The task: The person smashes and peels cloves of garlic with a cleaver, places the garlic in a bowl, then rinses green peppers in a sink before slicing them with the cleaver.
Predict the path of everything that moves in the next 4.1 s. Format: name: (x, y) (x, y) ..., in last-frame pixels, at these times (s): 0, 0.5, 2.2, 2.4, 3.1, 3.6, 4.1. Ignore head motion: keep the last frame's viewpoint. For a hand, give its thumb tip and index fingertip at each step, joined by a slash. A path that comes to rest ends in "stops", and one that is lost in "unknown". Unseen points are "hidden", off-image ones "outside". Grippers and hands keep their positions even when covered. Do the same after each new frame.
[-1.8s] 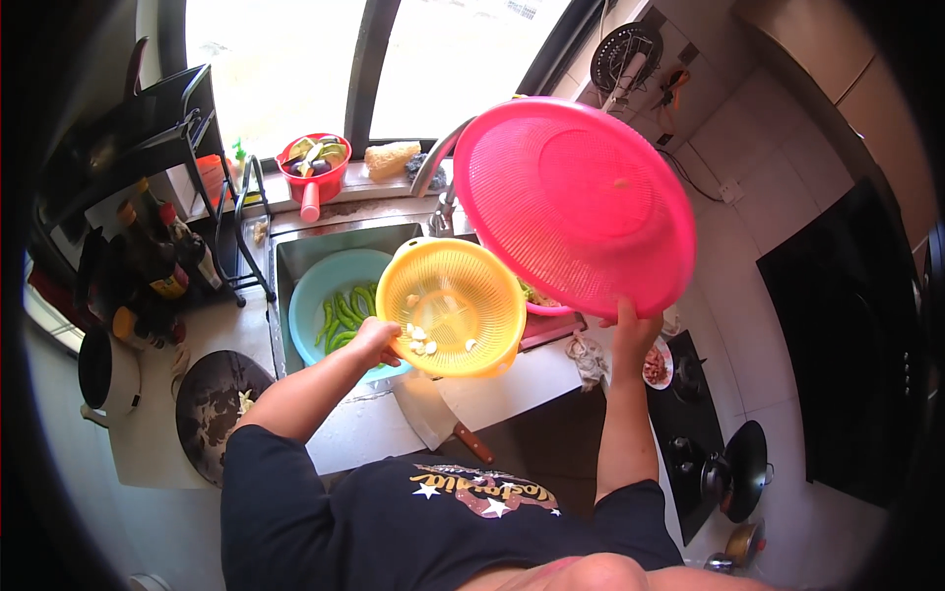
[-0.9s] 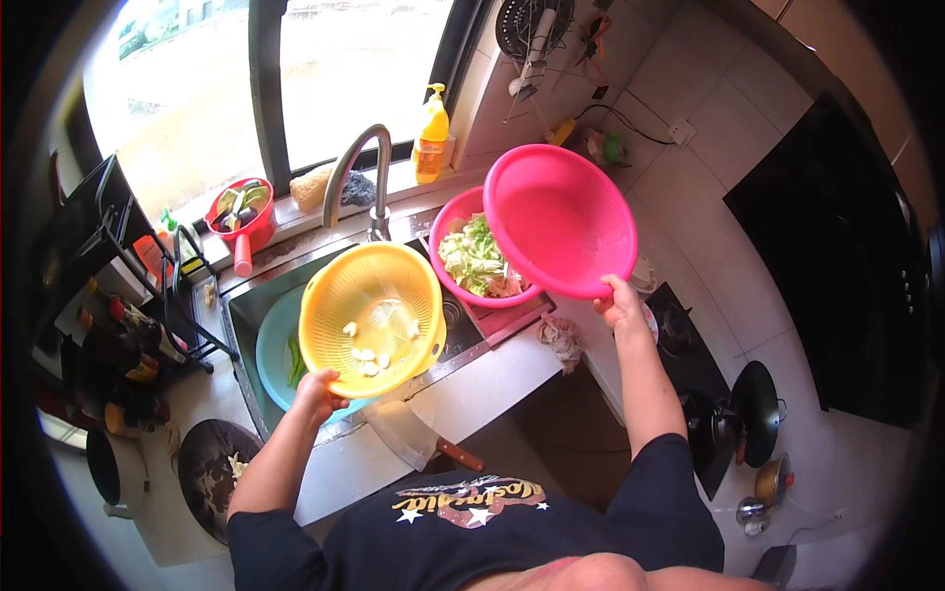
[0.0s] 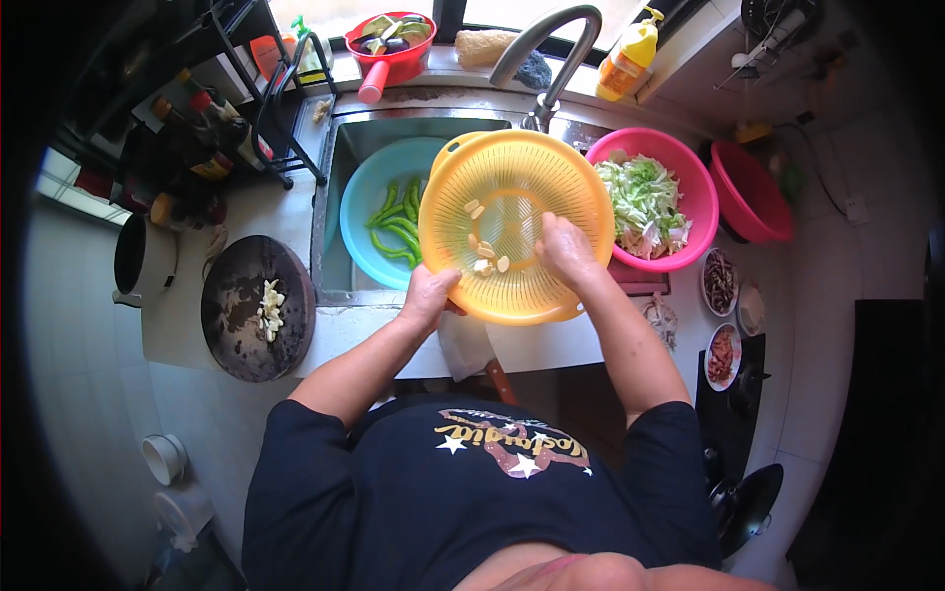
yellow plastic colander: (517, 226) (528, 255) (575, 280) stops
cleaver with wooden handle: (471, 350) (471, 350) (519, 336) (600, 323) (539, 323) (592, 284) (535, 321)
green pepper: hidden hidden (428, 174) (422, 197) (557, 280) (532, 313) (554, 286)
peeled garlic cloves: (487, 257) (465, 276) (535, 305) stops
left hand: (456, 273)/(464, 261) (467, 287)/(477, 277) (411, 213)/(427, 201) (406, 219)/(412, 204) (549, 312)/(552, 269) (522, 333)/(537, 283) (539, 300)/(548, 276)
right hand: (538, 242)/(542, 229) (487, 264)/(489, 254) (510, 388)/(515, 366) (554, 359)/(538, 360) (570, 325)/(582, 303) (602, 328)/(598, 310) (564, 333)/(573, 312)

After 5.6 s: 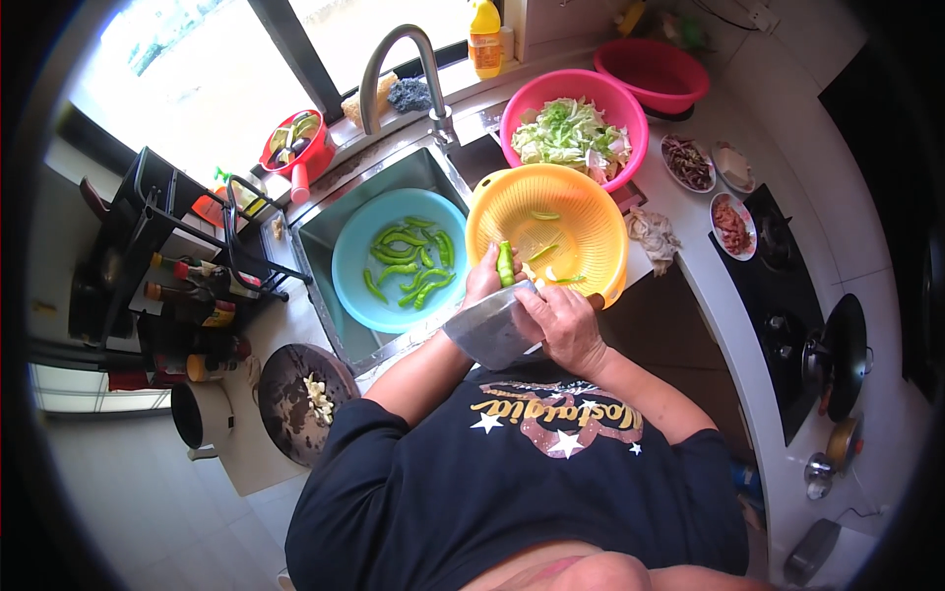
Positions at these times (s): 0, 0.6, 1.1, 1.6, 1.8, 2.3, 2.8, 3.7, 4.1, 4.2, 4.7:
cleaver with wooden handle: (499, 327) (523, 258) (538, 242) (539, 239) (501, 303) (548, 238) (513, 293) (528, 278) (520, 284) (516, 281) (549, 234)
green pepper: (505, 264) (503, 270) (512, 265) (518, 267) (515, 256) (517, 265) (515, 250) (523, 251) (520, 248) (522, 247) (518, 275)
left hand: (495, 238)/(515, 252) (491, 237)/(513, 246) (499, 240)/(515, 247) (504, 243)/(516, 245) (518, 250)/(525, 248) (501, 241)/(523, 246) (506, 244)/(516, 238) (507, 243)/(519, 243) (510, 246)/(516, 246) (512, 244)/(519, 246) (518, 259)/(518, 263)
right hand: (529, 312)/(524, 291) (559, 278)/(550, 260) (569, 265)/(562, 248) (572, 266)/(567, 257) (541, 297)/(533, 279) (578, 266)/(568, 252) (551, 297)/(545, 277) (560, 281)/(557, 262) (559, 288)/(548, 268) (557, 286)/(547, 265) (581, 262)/(569, 247)

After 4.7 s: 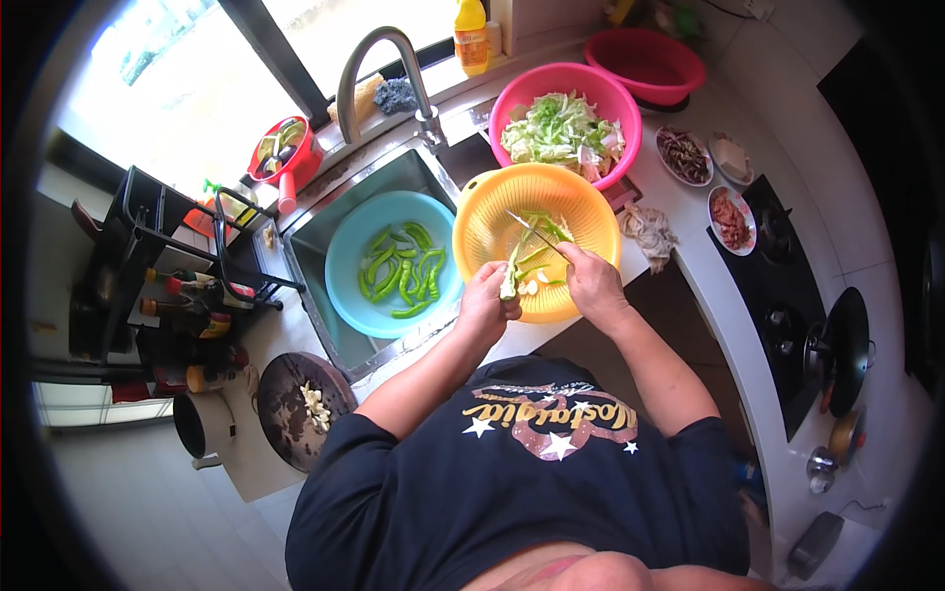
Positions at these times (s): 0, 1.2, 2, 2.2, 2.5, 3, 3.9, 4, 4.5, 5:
cleaver with wooden handle: (540, 236) (536, 250) (595, 260) (591, 257) (570, 247) (558, 250) (532, 273) (538, 270) (536, 283) (539, 275)
left hand: (509, 263)/(509, 267) (515, 245)/(525, 245) (408, 289)/(399, 284) (435, 282)/(434, 275) (414, 278)/(401, 262) (389, 285)/(384, 276) (522, 284)/(526, 254) (529, 303)/(531, 270) (522, 292)/(513, 245) (524, 289)/(542, 287)
right hand: (574, 264)/(561, 249) (574, 271)/(566, 255) (598, 293)/(594, 285) (596, 290)/(591, 282) (577, 278)/(570, 262) (571, 287)/(562, 266) (560, 266)/(555, 242) (567, 264)/(565, 242) (573, 287)/(564, 272) (568, 279)/(570, 258)

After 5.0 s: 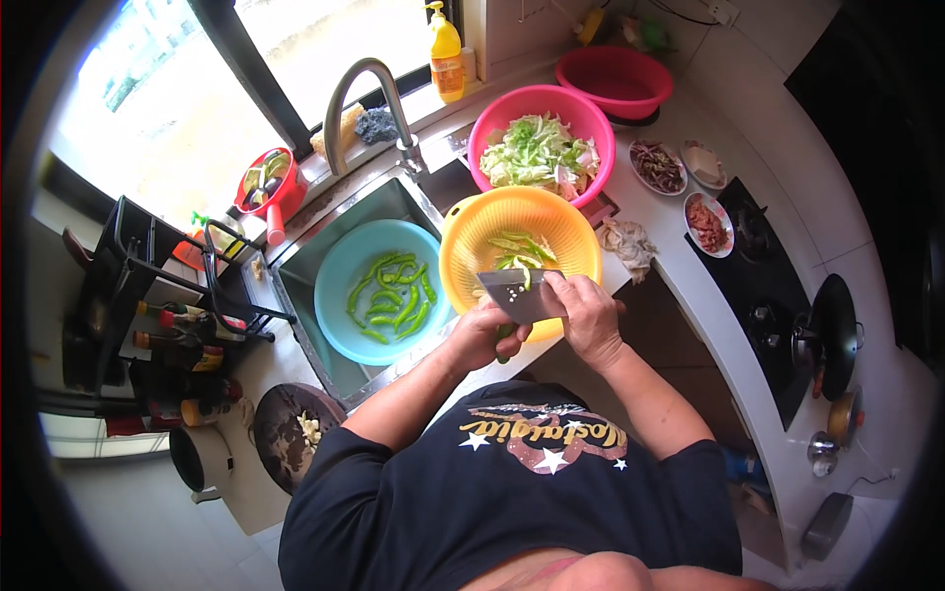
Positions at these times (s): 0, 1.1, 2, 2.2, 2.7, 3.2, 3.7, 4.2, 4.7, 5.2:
cleaver with wooden handle: (524, 294) (495, 319) (510, 309) (496, 328) (496, 332) (543, 263) (544, 268) (518, 287) (519, 267) (549, 238)
green pepper: (505, 337) (505, 277) (498, 326) (506, 280) (503, 277) (509, 316) (509, 286) (498, 293) (513, 261) (494, 246)
left hand: (511, 308)/(528, 305) (503, 281)/(521, 283) (496, 302)/(513, 295) (491, 288)/(517, 290) (491, 292)/(511, 283) (501, 313)/(507, 294) (507, 286)/(515, 283) (488, 287)/(502, 277) (524, 261)/(511, 237) (493, 251)/(495, 256)
right hand: (552, 295)/(553, 275) (531, 319)/(527, 298) (545, 311)/(528, 292) (530, 319)/(523, 299) (533, 318)/(522, 299) (575, 275)/(570, 259) (574, 284)/(562, 270) (536, 320)/(525, 305) (520, 295)/(514, 304) (565, 261)/(557, 259)

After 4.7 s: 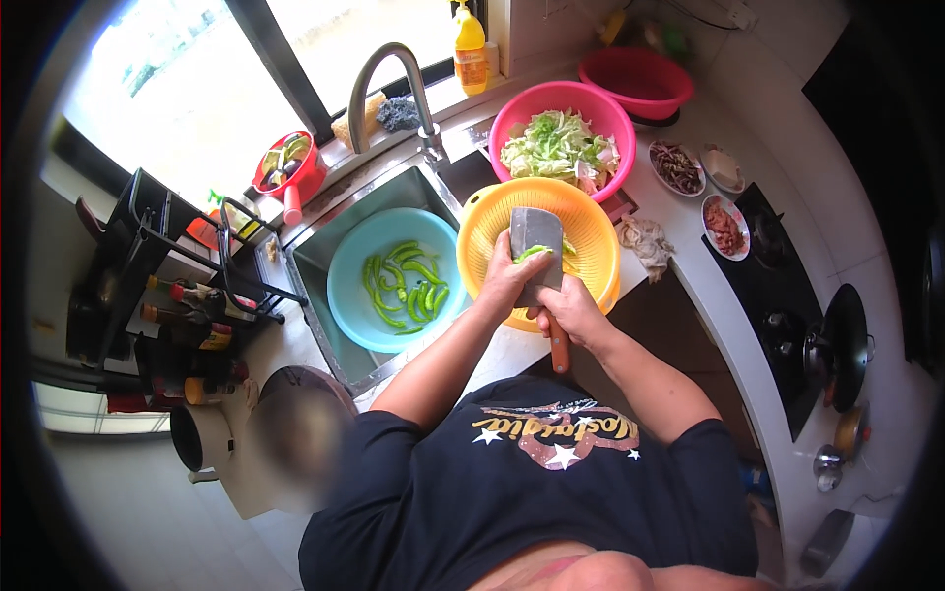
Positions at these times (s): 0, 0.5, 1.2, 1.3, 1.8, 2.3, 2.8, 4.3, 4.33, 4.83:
cleaver with wooden handle: (537, 260) (568, 232) (557, 242) (557, 241) (548, 243) (582, 219) (560, 224) (580, 231) (578, 231) (565, 225)
green pepper: (532, 254) (513, 238) (527, 242) (525, 241) (525, 242) (525, 225) (537, 241) hidden hidden hidden
left hand: (542, 254)/(530, 231) (512, 244)/(513, 248) (524, 239)/(535, 243) (523, 233)/(535, 233) (513, 226)/(530, 219) (524, 227)/(540, 224) (533, 241)/(555, 246) (405, 273)/(404, 265) (415, 278)/(413, 272) (411, 255)/(407, 258)
right hand: (536, 288)/(530, 297) (583, 256)/(575, 254) (572, 266)/(563, 259) (568, 267)/(559, 260) (555, 270)/(548, 264) (592, 246)/(583, 245) (583, 251)/(573, 242) (591, 260)/(586, 254) (591, 259)/(586, 254) (576, 254)/(570, 247)

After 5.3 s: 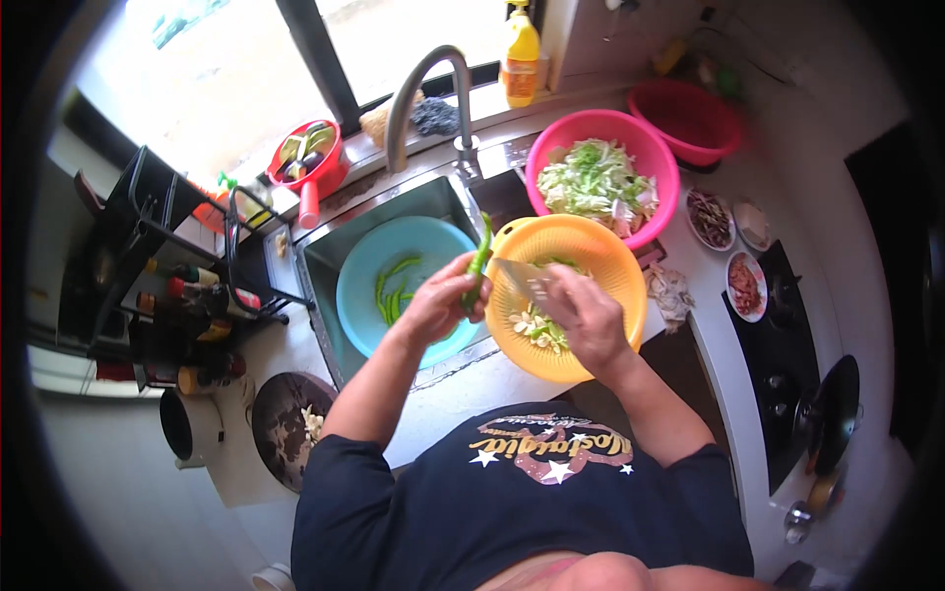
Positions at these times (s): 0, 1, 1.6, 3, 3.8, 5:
cleaver with wooden handle: (526, 282) (576, 289) (584, 291) (548, 336) (585, 301) (546, 312)
green pepper: (478, 263) (533, 323) (534, 329) hidden (548, 311) (561, 282)
left hand: (472, 273)/(487, 253) (534, 339)/(549, 308) (542, 348)/(546, 316) (543, 320)/(558, 312) (534, 305)/(548, 296) (548, 279)/(561, 277)
right hand: (564, 301)/(559, 272) (604, 316)/(597, 297) (611, 314)/(610, 301) (583, 336)/(584, 313) (595, 333)/(587, 322) (582, 319)/(587, 315)

